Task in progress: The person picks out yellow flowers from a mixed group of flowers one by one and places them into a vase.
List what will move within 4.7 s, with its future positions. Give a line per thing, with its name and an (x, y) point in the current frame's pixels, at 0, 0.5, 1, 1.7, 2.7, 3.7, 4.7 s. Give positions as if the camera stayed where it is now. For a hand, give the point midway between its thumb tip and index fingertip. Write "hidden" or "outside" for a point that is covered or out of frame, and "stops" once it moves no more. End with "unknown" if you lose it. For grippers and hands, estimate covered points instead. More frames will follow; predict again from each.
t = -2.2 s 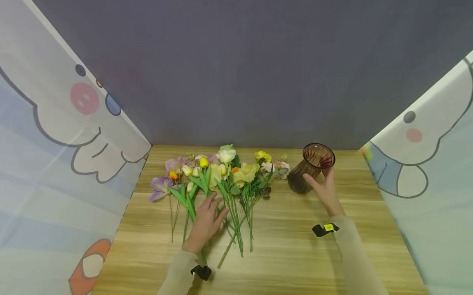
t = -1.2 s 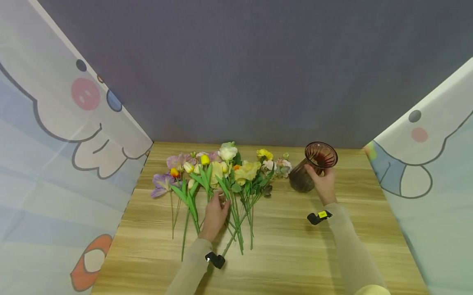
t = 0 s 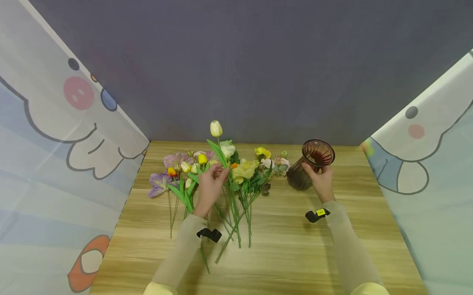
pale yellow tulip: (216, 129) (195, 112) (246, 83) (300, 128) stops
left hand: (226, 168) (246, 124) (287, 114) (293, 156) (248, 190) stops

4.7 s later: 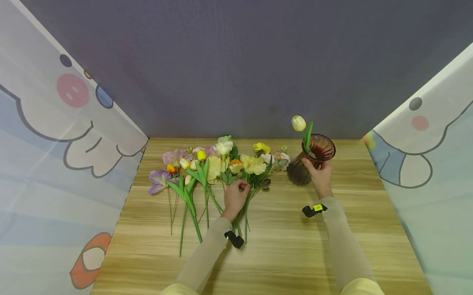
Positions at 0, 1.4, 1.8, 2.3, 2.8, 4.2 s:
large pale yellow iris: (252, 165) (237, 103) (262, 99) (275, 119) (303, 136) (303, 136)
left hand: (249, 187) (265, 119) (282, 116) (291, 142) (278, 166) (253, 181)

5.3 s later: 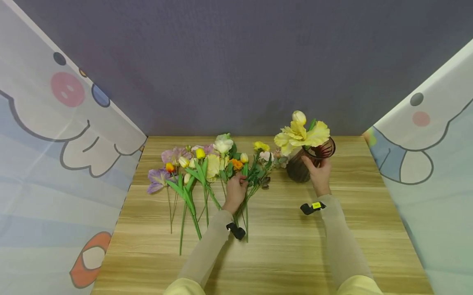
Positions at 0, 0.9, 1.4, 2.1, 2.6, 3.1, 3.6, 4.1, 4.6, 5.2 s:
bright yellow carnation: (261, 146) (246, 121) (203, 120) (186, 107) (253, 105) (268, 100) (289, 119) stops
left hand: (247, 181) (260, 168) (258, 144) (255, 127) (291, 129) (301, 137) (288, 158) (266, 175) (258, 183) (249, 186)

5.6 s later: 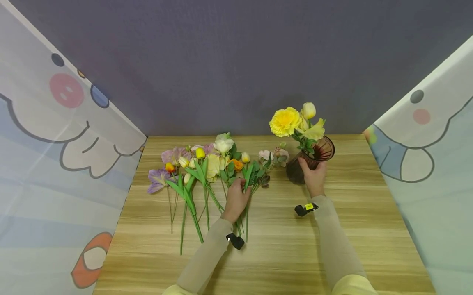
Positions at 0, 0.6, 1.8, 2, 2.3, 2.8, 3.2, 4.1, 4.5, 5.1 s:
pale yellow tulip: (245, 157) (245, 158) (215, 119) (205, 120) (198, 118) (192, 119) (203, 101) (291, 117) (293, 120) (293, 120)
left hand: (249, 186) (247, 185) (247, 149) (246, 142) (244, 135) (244, 131) (251, 122) (294, 133) (283, 152) (251, 172)

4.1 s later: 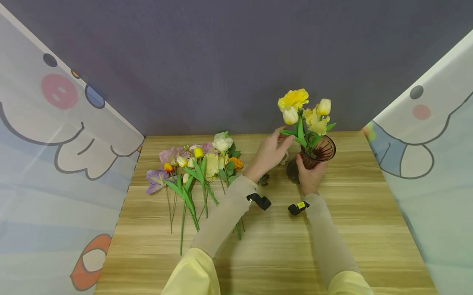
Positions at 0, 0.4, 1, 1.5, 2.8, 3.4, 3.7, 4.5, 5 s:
pale yellow tulip: (290, 115) (299, 119) stops
cream rose: (222, 143) (222, 143) (222, 143) (222, 143) (224, 143) (228, 142) (225, 131) (170, 102) (219, 83)
left hand: (293, 131) (282, 150) (250, 171) (230, 179) (226, 185) (230, 188) (234, 179) (250, 131) (280, 124)

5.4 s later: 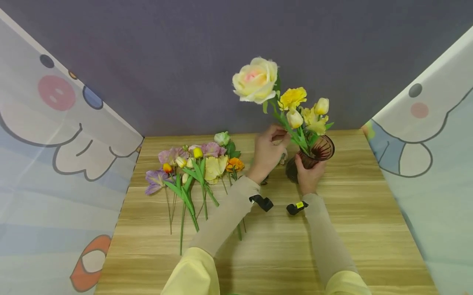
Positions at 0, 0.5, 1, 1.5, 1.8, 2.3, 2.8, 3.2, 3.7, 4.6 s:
cream rose: (256, 81) (267, 120) (275, 129) stops
orange flower: (235, 165) (235, 165) (235, 165) (235, 165) (235, 165) (234, 168) (234, 168) (234, 168) (234, 168) (236, 148)
left hand: (292, 132) (294, 143) (268, 168) (246, 182) (242, 186) (237, 189) (235, 188) (234, 188) (234, 188) (231, 165)

